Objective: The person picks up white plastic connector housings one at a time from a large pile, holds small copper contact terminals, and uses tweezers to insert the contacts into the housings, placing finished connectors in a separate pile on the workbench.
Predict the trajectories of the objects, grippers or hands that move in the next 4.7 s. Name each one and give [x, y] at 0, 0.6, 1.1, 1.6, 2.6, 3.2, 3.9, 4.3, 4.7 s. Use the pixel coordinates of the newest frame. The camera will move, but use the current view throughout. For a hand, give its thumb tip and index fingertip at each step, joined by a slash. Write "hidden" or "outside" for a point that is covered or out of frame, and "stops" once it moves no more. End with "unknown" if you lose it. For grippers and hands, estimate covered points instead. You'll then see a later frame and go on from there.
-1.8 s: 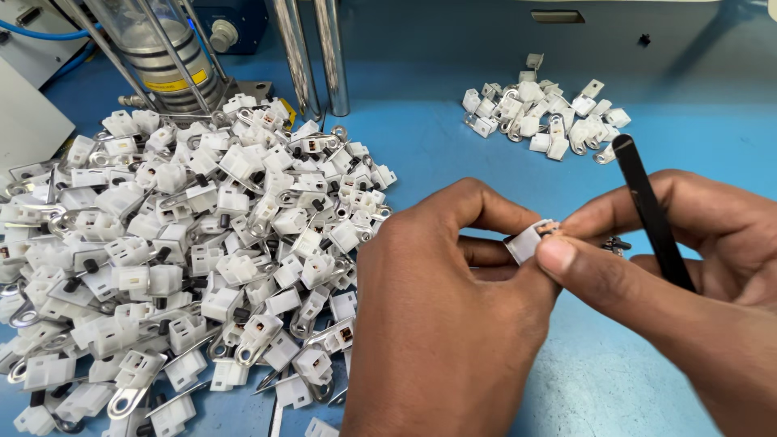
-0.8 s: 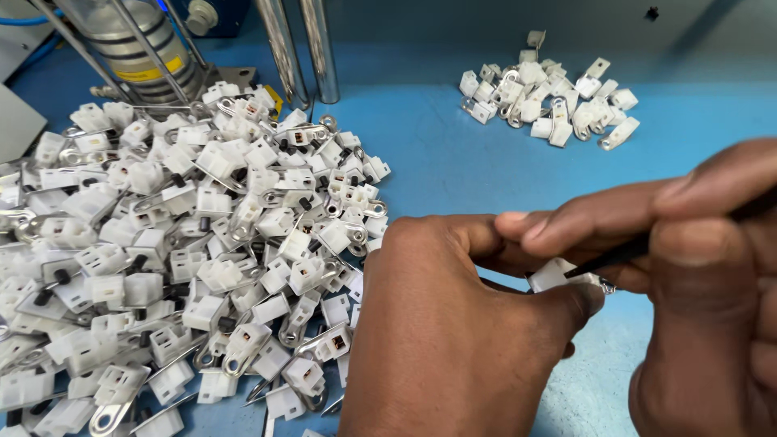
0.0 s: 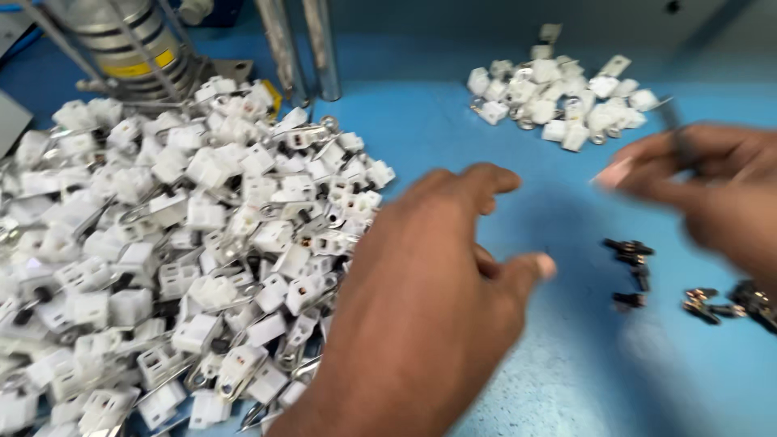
black tweezers: [677, 136] [659, 215] [763, 197] [614, 285] hidden [668, 250] [662, 160] [681, 260] [726, 245]
white connector housing with metal tab: [609, 177] [523, 364] [543, 340] [401, 392] outside hidden hidden hidden hidden
white connector housing with metal tab: hidden hidden hidden hidden hidden hidden [570, 215] [561, 390] [572, 410]
black pin with copper contact: [640, 277] [609, 263] [586, 253] [474, 322] hidden hidden hidden hidden hidden
black pin with copper contact: [628, 300] [628, 300] [628, 300] [628, 300] [628, 300] [628, 300] [628, 300] [628, 300] [633, 267]
left hand: [534, 275]/[501, 206] [559, 408]/[532, 377] [578, 382]/[545, 372] [441, 419]/[424, 389] outside [418, 230]/[411, 188] [631, 270]/[564, 213] [599, 423]/[548, 387] outside/[573, 418]
right hand: [614, 189]/[627, 182] [622, 253]/[652, 261] [633, 250]/[630, 241] [525, 343]/[549, 307] unknown

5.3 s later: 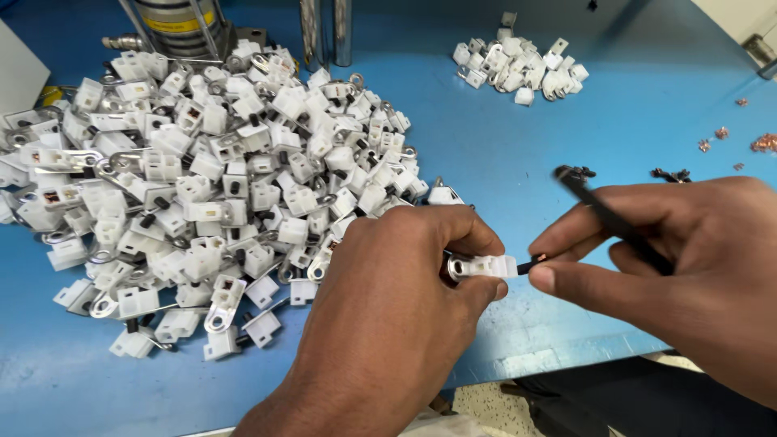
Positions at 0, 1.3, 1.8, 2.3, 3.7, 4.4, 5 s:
black tweezers: [616, 222] [655, 118] [639, 118] [528, 82] [598, 166] [658, 128] [640, 172]
white connector housing with metal tab: [486, 266] [541, 203] [516, 216] hidden hidden hidden hidden
white connector housing with metal tab: hidden hidden hidden [521, 92] [528, 219] [526, 194] [542, 185]
black pin with copper contact: hidden hidden hidden hidden hidden [588, 147] [552, 174]
left hand: [495, 295]/[487, 274] [568, 222]/[532, 214] [549, 226]/[522, 217] [438, 205]/[422, 184] [554, 235]/[522, 232] [556, 202]/[533, 206] [574, 183]/[542, 198]
right hand: [559, 283]/[571, 263] [693, 75]/[646, 71] [630, 126]/[623, 119] [511, 104]/[533, 85] [573, 200]/[575, 190] [590, 148]/[595, 145] [576, 192]/[576, 173]

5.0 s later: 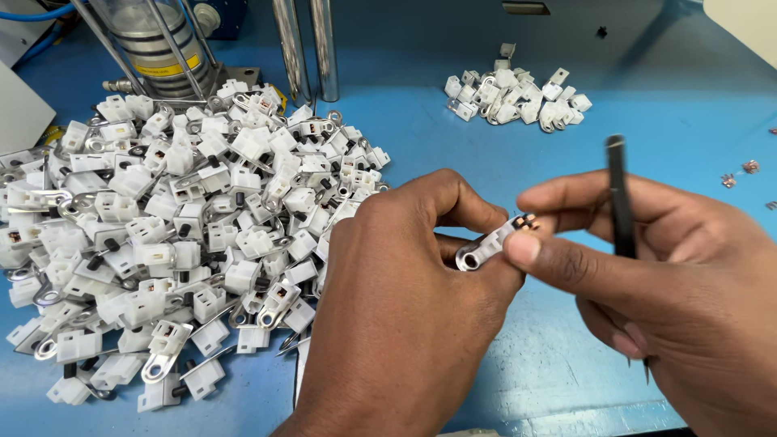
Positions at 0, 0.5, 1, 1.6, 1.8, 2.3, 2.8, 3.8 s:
black tweezers: [623, 225] [656, 145] [621, 151] [551, 103] [525, 94] [552, 239] [597, 198] [682, 194]
white connector housing with metal tab: [492, 243] [502, 250] [496, 236] [408, 223] [386, 223] hidden hidden hidden
white connector housing with metal tab: hidden hidden hidden hidden [503, 113] [487, 265] [480, 280] [513, 243]
black pin with copper contact: [526, 222] [528, 238] [519, 222] hidden hidden hidden hidden hidden
black pin with copper contact: [562, 211] [562, 211] [562, 211] [562, 211] [562, 211] hidden hidden [524, 219]
left hand: [523, 244]/[495, 256] [529, 266]/[499, 270] [523, 252]/[497, 254] [426, 239]/[408, 244] [395, 232]/[384, 230] [510, 289]/[495, 282] [511, 301]/[496, 299] [548, 272]/[511, 255]
right hand: [548, 245]/[556, 220] [724, 81]/[686, 74] [668, 94]/[605, 95] [532, 128]/[533, 119] [513, 125]/[527, 108] [520, 264]/[519, 261] [556, 224]/[582, 235] [549, 218]/[542, 204]

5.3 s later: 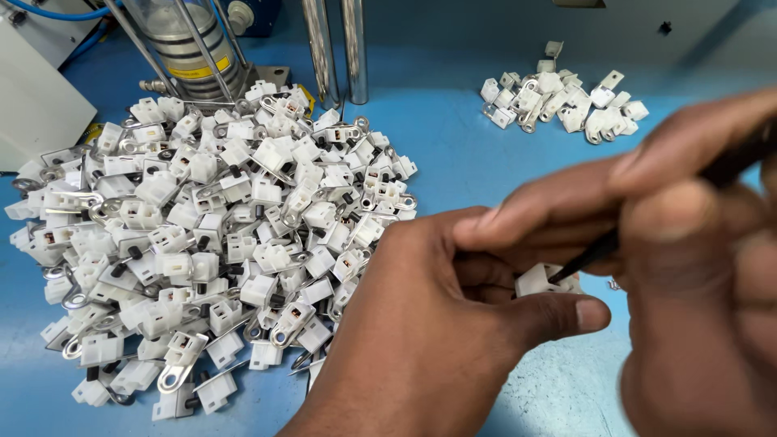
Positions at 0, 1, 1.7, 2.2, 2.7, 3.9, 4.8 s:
black tweezers: [619, 237] [683, 171] [711, 170] [686, 190] [673, 199] [750, 51] [714, 150]
white connector housing with metal tab: [545, 282] [563, 250] [581, 246] [577, 241] [565, 249] [562, 251] [573, 250]
black pin with copper contact: [555, 274] [575, 241] [595, 239] [591, 234] hidden [571, 245] [589, 246]
left hand: [611, 312]/[553, 290] [622, 282]/[572, 263] [642, 286]/[611, 271] [635, 280]/[607, 256] [620, 291]/[597, 270] [616, 284]/[597, 259] [628, 287]/[603, 268]
right hand: [695, 157]/[615, 142] outside/[688, 33] outside/[638, 83] unknown

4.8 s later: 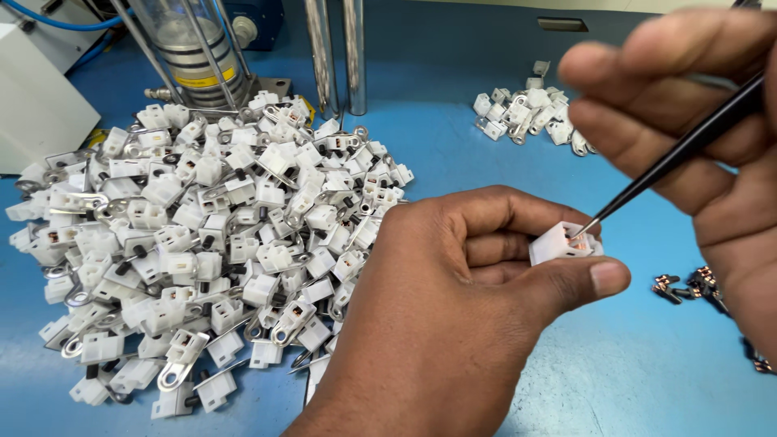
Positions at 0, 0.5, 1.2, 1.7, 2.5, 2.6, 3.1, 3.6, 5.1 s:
black tweezers: [682, 152] [664, 164] [623, 186] [501, 118] [512, 158] [508, 158] [508, 161] [548, 319] [630, 232]
white connector housing with metal tab: [562, 244] [560, 242] [529, 264] hidden hidden hidden hidden hidden hidden
white connector housing with metal tab: hidden hidden hidden hidden [504, 160] [503, 159] [506, 165] [496, 328] [513, 298]
black pin with copper contact: hidden hidden hidden [587, 237] [587, 237] [587, 237] [587, 237] [587, 237] [545, 280]
left hand: [612, 275]/[590, 262] [615, 272]/[587, 256] [567, 280]/[557, 266] [380, 204]/[333, 186] [336, 134]/[285, 106] [329, 134]/[279, 109] [323, 172]/[273, 159] [503, 321]/[491, 345] [553, 314]/[532, 299]
right hand: outside/[670, 39] [756, 54]/[652, 77] [684, 119]/[641, 123] [494, 140]/[513, 118] [502, 177]/[522, 150] [498, 176]/[518, 150] [497, 177]/[518, 159] [500, 363]/[498, 312] [586, 295]/[595, 264]

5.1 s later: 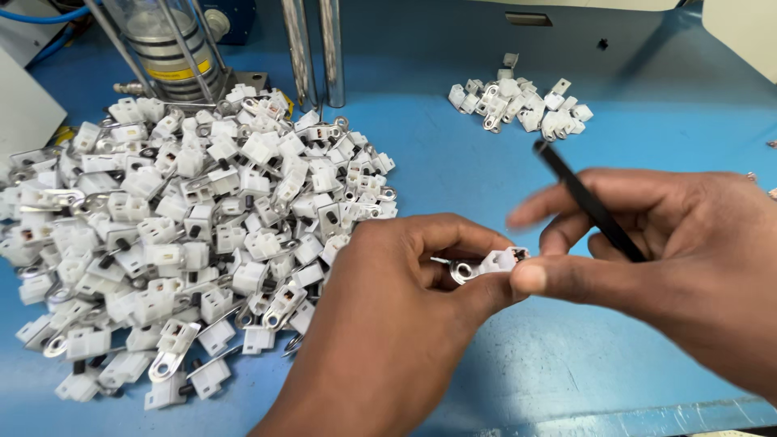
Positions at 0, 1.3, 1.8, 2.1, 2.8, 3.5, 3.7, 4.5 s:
black tweezers: [592, 204] [603, 154] [516, 83] [542, 210] [649, 254] [628, 267] [622, 271] [611, 289]
white connector housing with metal tab: [492, 263] [463, 250] hidden hidden hidden hidden hidden hidden
white connector housing with metal tab: hidden hidden [496, 111] [486, 224] [555, 326] [585, 300] [565, 292] [534, 293]
black pin with copper contact: hidden hidden hidden hidden [620, 263] [592, 276] [592, 281] hidden
left hand: [527, 273]/[509, 265] [478, 262]/[467, 252] [343, 162]/[322, 117] [495, 246]/[457, 198] [585, 344]/[548, 342] [620, 314]/[586, 314] [596, 308]/[564, 308] [561, 320]/[528, 305]
right hand: [557, 263]/[563, 236] [621, 127]/[607, 118] [491, 119]/[509, 106] [506, 232]/[516, 237] [621, 272]/[626, 262] [592, 281]/[594, 270] [590, 290]/[598, 275] [576, 297]/[586, 285]

